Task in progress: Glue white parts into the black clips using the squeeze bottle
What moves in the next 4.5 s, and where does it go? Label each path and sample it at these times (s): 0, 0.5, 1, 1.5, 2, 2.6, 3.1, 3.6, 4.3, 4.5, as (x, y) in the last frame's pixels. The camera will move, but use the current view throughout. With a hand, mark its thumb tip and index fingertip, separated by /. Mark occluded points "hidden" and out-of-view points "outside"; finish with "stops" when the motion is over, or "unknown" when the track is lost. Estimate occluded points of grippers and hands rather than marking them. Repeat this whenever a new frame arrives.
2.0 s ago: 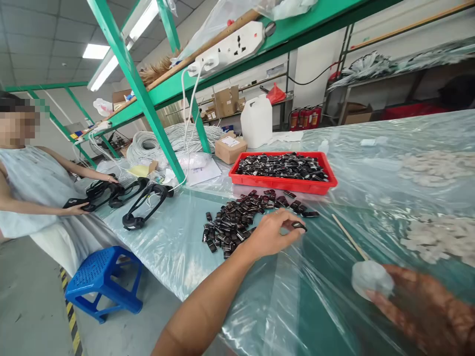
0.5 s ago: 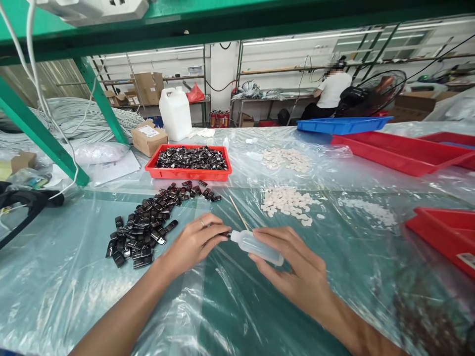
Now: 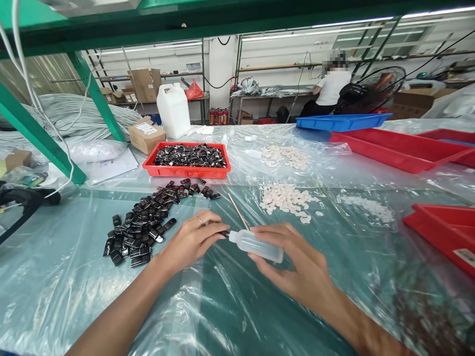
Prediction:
translucent squeeze bottle: (257, 246) (258, 248) (271, 227) (269, 232) (268, 241) (269, 251) (269, 251) (264, 256) (244, 240) (243, 239)
black clip: (224, 233) (225, 234) (218, 231) (220, 232) (223, 232) (226, 234) (228, 236) (229, 237) (215, 222) (215, 223)
right hand: (256, 252)/(253, 239) (258, 253)/(254, 245) (268, 230)/(268, 221) (264, 235)/(265, 226) (258, 248)/(262, 233) (259, 255)/(260, 246) (262, 254)/(261, 246) (260, 262)/(252, 254) (242, 246)/(240, 233) (258, 244)/(253, 220)

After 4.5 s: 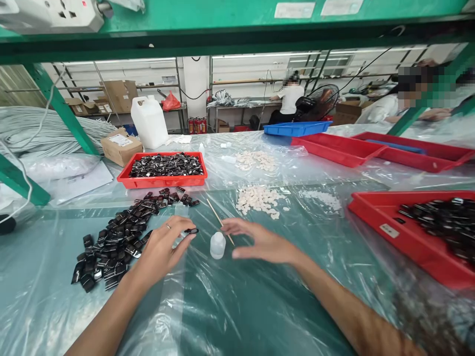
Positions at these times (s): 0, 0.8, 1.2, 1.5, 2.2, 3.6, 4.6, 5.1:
black clip: (191, 231) (196, 237) (197, 238) (213, 258) (214, 260) (217, 263) stops
small white part: hidden hidden (242, 207) (226, 243) (221, 257) hidden hidden hidden
left hand: (191, 235)/(197, 229) (195, 241)/(201, 235) (197, 244)/(203, 237) (210, 261)/(215, 257) (215, 266)/(221, 262) (219, 267)/(218, 269) stops
right hand: (232, 246)/(226, 224) (253, 211)/(249, 211) (247, 213)/(242, 210) (232, 253)/(225, 245) (226, 267)/(221, 262) (223, 266)/(222, 267) stops

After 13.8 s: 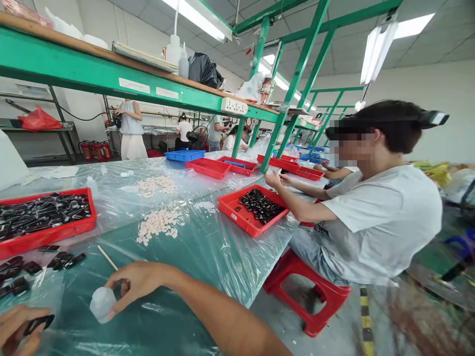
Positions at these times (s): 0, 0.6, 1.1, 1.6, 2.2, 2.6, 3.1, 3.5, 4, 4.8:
translucent squeeze bottle: (103, 304) (97, 294) (112, 289) (102, 305) (97, 311) (97, 313) (96, 316) (96, 318) (93, 322) (105, 287)
black clip: hidden hidden (75, 320) (58, 333) (54, 335) (54, 335) (53, 338) (55, 339) (57, 339) (43, 339)
right hand: (112, 329)/(109, 307) (92, 333)/(107, 289) (112, 304)/(104, 283) (113, 308)/(87, 300) (108, 314)/(85, 308) (110, 313)/(81, 311) (110, 315)/(81, 313) (107, 315)/(83, 316) (106, 317)/(78, 322) (112, 280)/(104, 284)

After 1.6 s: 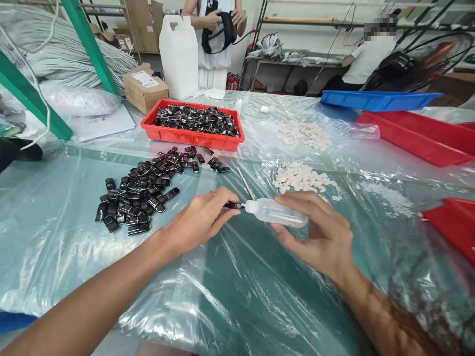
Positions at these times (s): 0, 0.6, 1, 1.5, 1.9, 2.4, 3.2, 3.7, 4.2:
translucent squeeze bottle: (276, 213) (280, 216) (284, 218) (286, 221) (289, 225) (289, 227) (288, 198) (287, 203) (287, 208)
left hand: (236, 211)/(237, 205) (234, 211)/(238, 206) (236, 212)/(241, 208) (237, 214)/(241, 210) (236, 214)/(242, 211) (236, 214)/(241, 212) (228, 209)/(237, 207) (233, 211)/(249, 210) (235, 218)/(248, 207)
right hand: (275, 220)/(275, 199) (278, 224)/(284, 207) (281, 225)/(286, 208) (285, 228)/(291, 211) (289, 228)/(289, 215) (290, 230)/(290, 219) (304, 197)/(283, 194) (303, 205)/(279, 200) (303, 213)/(278, 204)

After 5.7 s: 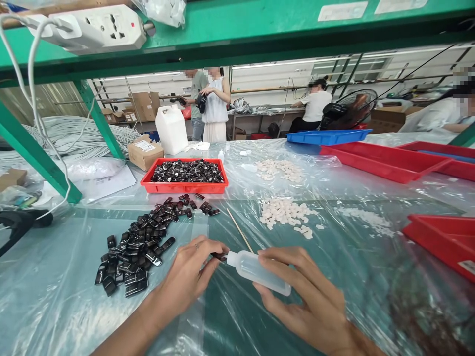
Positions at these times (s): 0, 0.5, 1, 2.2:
translucent squeeze bottle: (259, 272) (260, 272) (259, 276) (276, 271)
right hand: (266, 277)/(257, 265) (267, 277)/(259, 264) (266, 280)/(256, 270) (277, 274)/(273, 257)

